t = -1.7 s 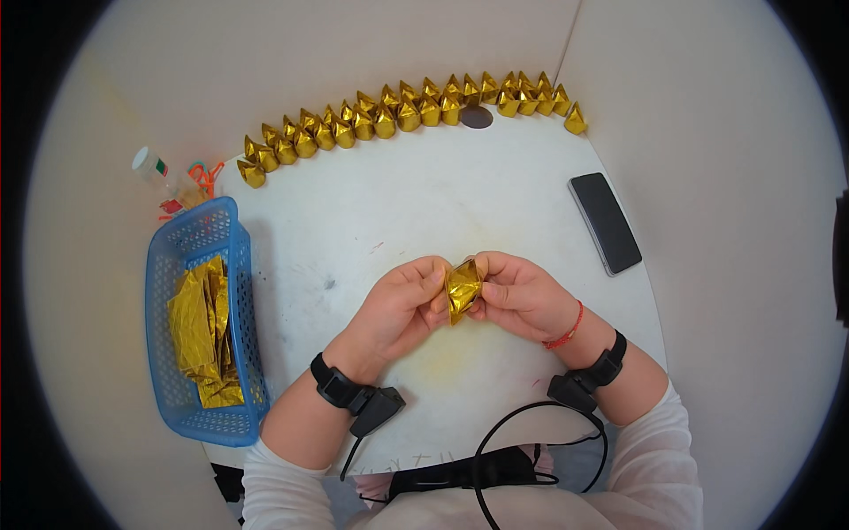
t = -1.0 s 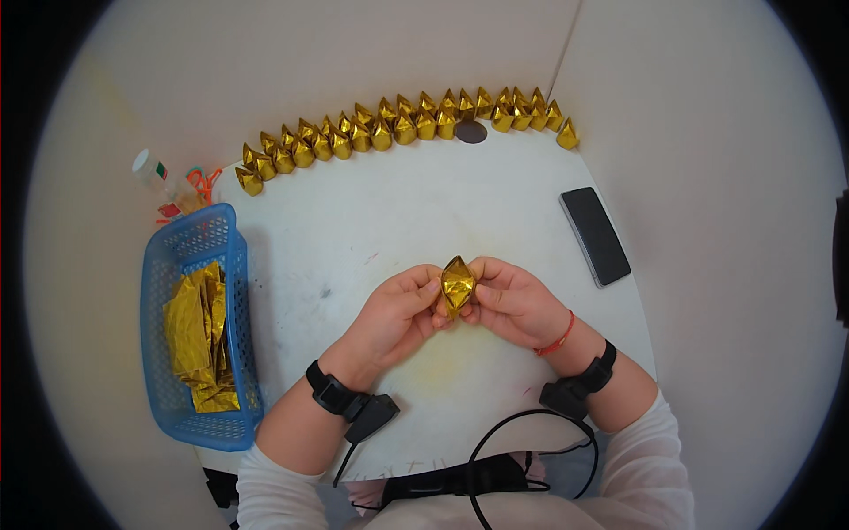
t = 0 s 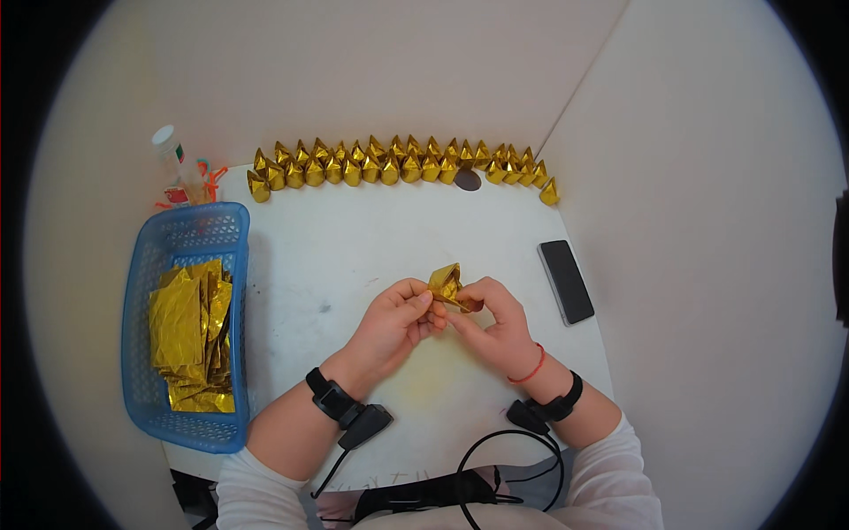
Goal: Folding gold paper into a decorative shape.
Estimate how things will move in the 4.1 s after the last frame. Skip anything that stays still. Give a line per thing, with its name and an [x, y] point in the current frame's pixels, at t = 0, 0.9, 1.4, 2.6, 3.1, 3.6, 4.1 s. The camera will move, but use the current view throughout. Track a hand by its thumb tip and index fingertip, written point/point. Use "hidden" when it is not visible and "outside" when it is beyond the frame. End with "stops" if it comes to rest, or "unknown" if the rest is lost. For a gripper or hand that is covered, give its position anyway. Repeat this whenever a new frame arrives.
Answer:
folded gold paper ingot: [448, 285] [541, 197] [537, 191] stops
gold foil paper sheet: hidden hidden hidden hidden hidden [156, 260] [459, 274]
left hand: [425, 291]/[435, 297] [435, 296]/[444, 290] [436, 297]/[445, 291] [313, 337]/[302, 329] [206, 319]/[172, 307] [148, 292]/[145, 286] [422, 290]/[423, 290]
right hand: [452, 317]/[458, 298] [548, 204]/[553, 204] [548, 193]/[549, 192] [444, 295]/[453, 277] [439, 295]/[446, 279] [431, 299]/[440, 283] [490, 263]/[465, 255]

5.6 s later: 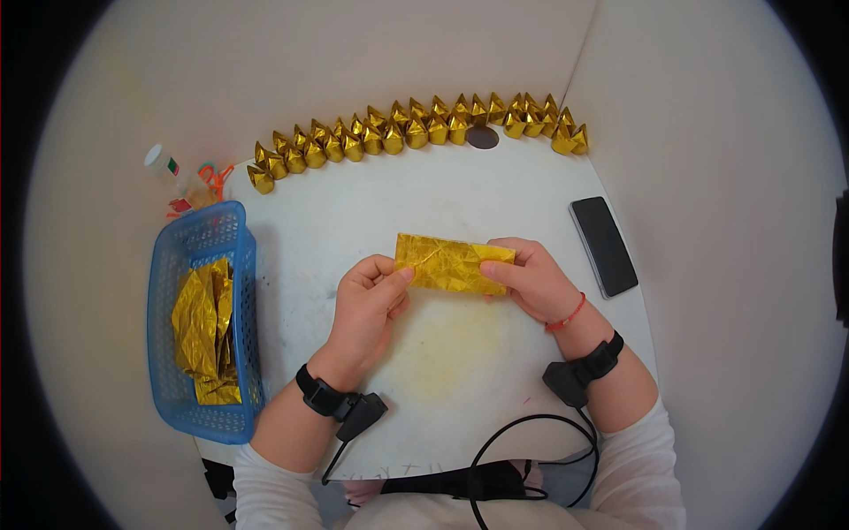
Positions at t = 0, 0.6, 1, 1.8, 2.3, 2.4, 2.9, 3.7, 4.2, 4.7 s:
gold foil paper sheet: [454, 265] [422, 285] [410, 278] [416, 286] [414, 275] [414, 275] [410, 260] [425, 252] stops
left hand: [408, 270]/[397, 280] [442, 293]/[443, 294] [428, 284]/[433, 279] [435, 287]/[450, 282] [441, 291]/[449, 282] [440, 290]/[448, 281] [436, 286]/[445, 283] [434, 284]/[439, 288] [426, 280]/[425, 293] [418, 273]/[412, 292]
right hand: [484, 270]/[473, 263] [463, 282]/[451, 278] [468, 293]/[462, 278] [463, 283]/[474, 281] [466, 275]/[473, 272] [460, 281]/[460, 278] [465, 275]/[447, 283] [451, 289]/[448, 300] [452, 289]/[453, 299] [444, 305]/[462, 320]

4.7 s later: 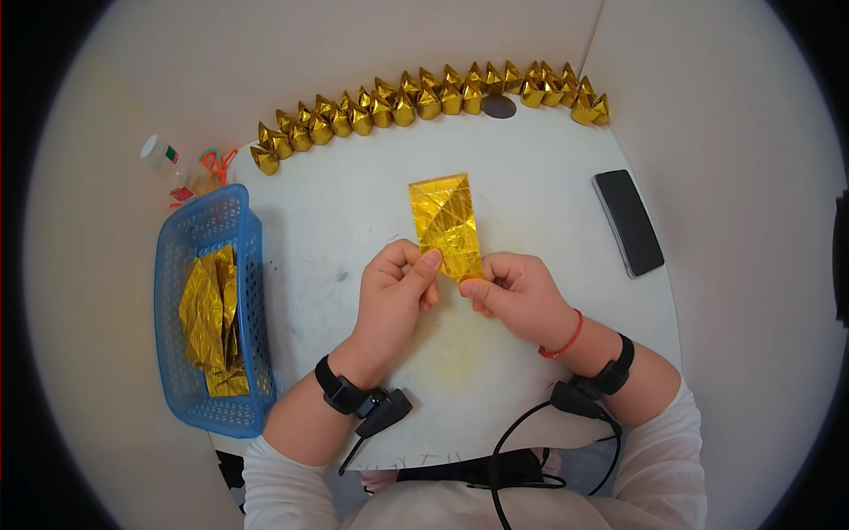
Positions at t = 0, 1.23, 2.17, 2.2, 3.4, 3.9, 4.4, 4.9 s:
gold foil paper sheet: [446, 225] [472, 236] [489, 263] [490, 267] [431, 266] [425, 266] [435, 267] [436, 264]
left hand: [434, 252]/[427, 272] [459, 271]/[454, 284] [453, 266]/[454, 275] [460, 271]/[459, 280] [439, 251]/[450, 262] [447, 257]/[460, 261] [448, 262]/[471, 267] [464, 276]/[469, 268]
right hand: [462, 285]/[482, 301] [469, 288]/[457, 284] [506, 233]/[499, 227] [511, 229]/[504, 222] [486, 270]/[478, 245] [481, 284]/[481, 276] [480, 269]/[492, 264] [477, 265]/[491, 262]

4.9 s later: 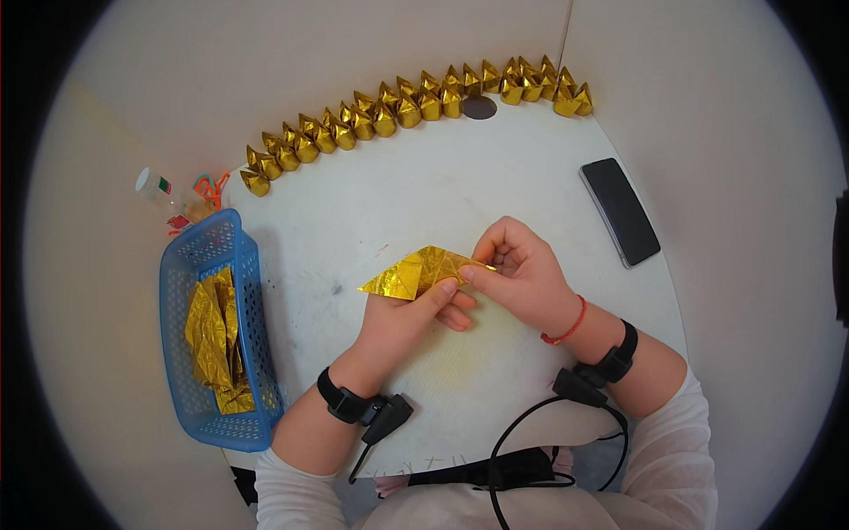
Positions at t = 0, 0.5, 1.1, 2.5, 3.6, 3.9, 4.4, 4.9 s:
gold foil paper sheet: [424, 272] [415, 268] [422, 257] [442, 274] [449, 278] stops
right hand: [465, 270]/[479, 265] [470, 266]/[478, 276] [469, 278]/[476, 283] [470, 288]/[471, 279] [465, 280]/[480, 270] [467, 285]/[477, 268] [467, 281]/[477, 274] [465, 282]/[473, 276]

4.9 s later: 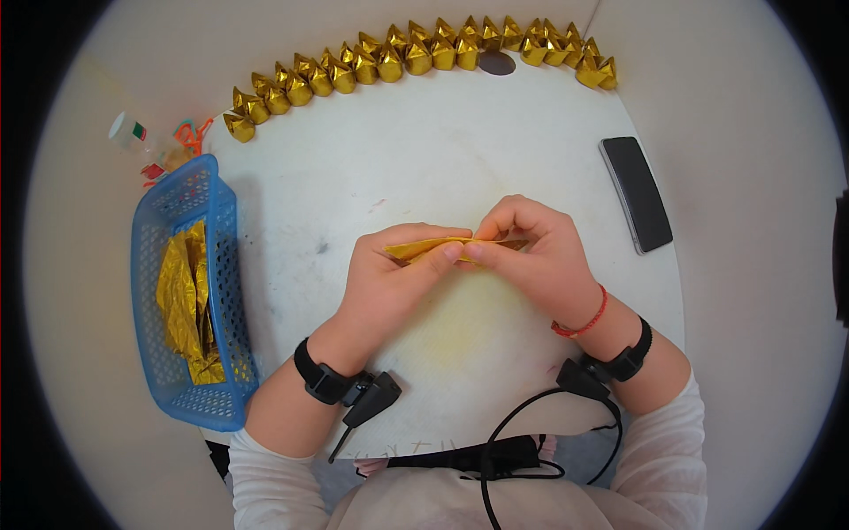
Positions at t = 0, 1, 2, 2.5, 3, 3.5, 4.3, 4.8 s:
gold foil paper sheet: [455, 248] [460, 233] [476, 220] [482, 216] [472, 219] [465, 220] [472, 218] [474, 216]
left hand: [457, 249]/[469, 237] [464, 248]/[464, 232] [465, 253]/[463, 244] [456, 271]/[470, 250] [464, 263]/[452, 248] [461, 256]/[432, 228] [449, 251]/[446, 216] [454, 252]/[444, 208]
right hand: [471, 249]/[480, 243] [475, 245]/[484, 248] [483, 232]/[492, 241] [491, 222]/[502, 232] [479, 236]/[488, 243] [475, 241]/[482, 250] [475, 233]/[483, 247] [477, 232]/[479, 243]

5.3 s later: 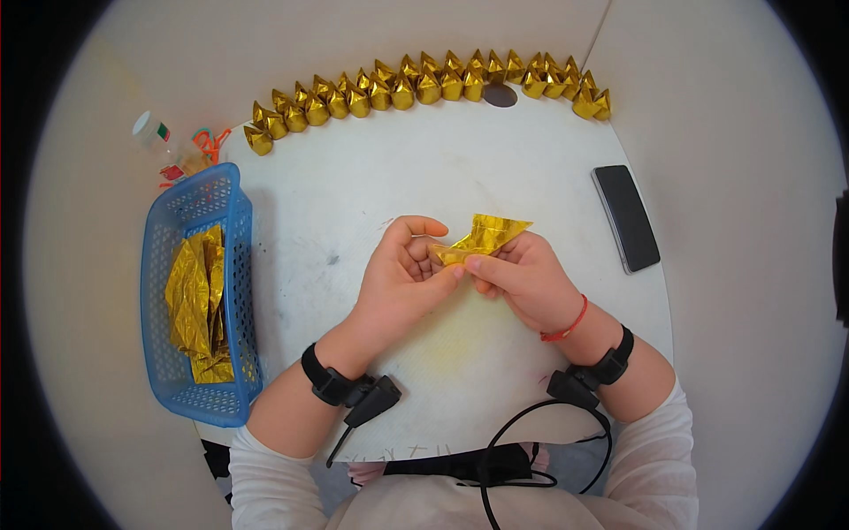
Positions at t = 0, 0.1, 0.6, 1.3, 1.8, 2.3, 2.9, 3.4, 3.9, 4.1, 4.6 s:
gold foil paper sheet: [482, 240] [485, 237] [483, 246] [475, 246] [459, 249] [459, 247] [469, 258] [470, 240] [466, 266] [460, 272] [453, 245]
left hand: [461, 270]/[447, 233] [460, 266]/[452, 243] [453, 255]/[459, 260] [448, 258]/[456, 262] [434, 253]/[440, 264] [436, 243]/[441, 252] [462, 277]/[463, 274] [456, 268]/[457, 270] [442, 246]/[460, 264] [448, 256]/[456, 268] [451, 249]/[452, 253]
right hand: [473, 261]/[467, 264] [475, 258]/[467, 260] [478, 262]/[474, 254] [475, 258]/[473, 241] [476, 270]/[478, 258] [475, 275]/[474, 267] [480, 255]/[481, 245] [474, 259]/[473, 256] [493, 262]/[487, 254] [486, 270]/[478, 263] [485, 269]/[478, 262]

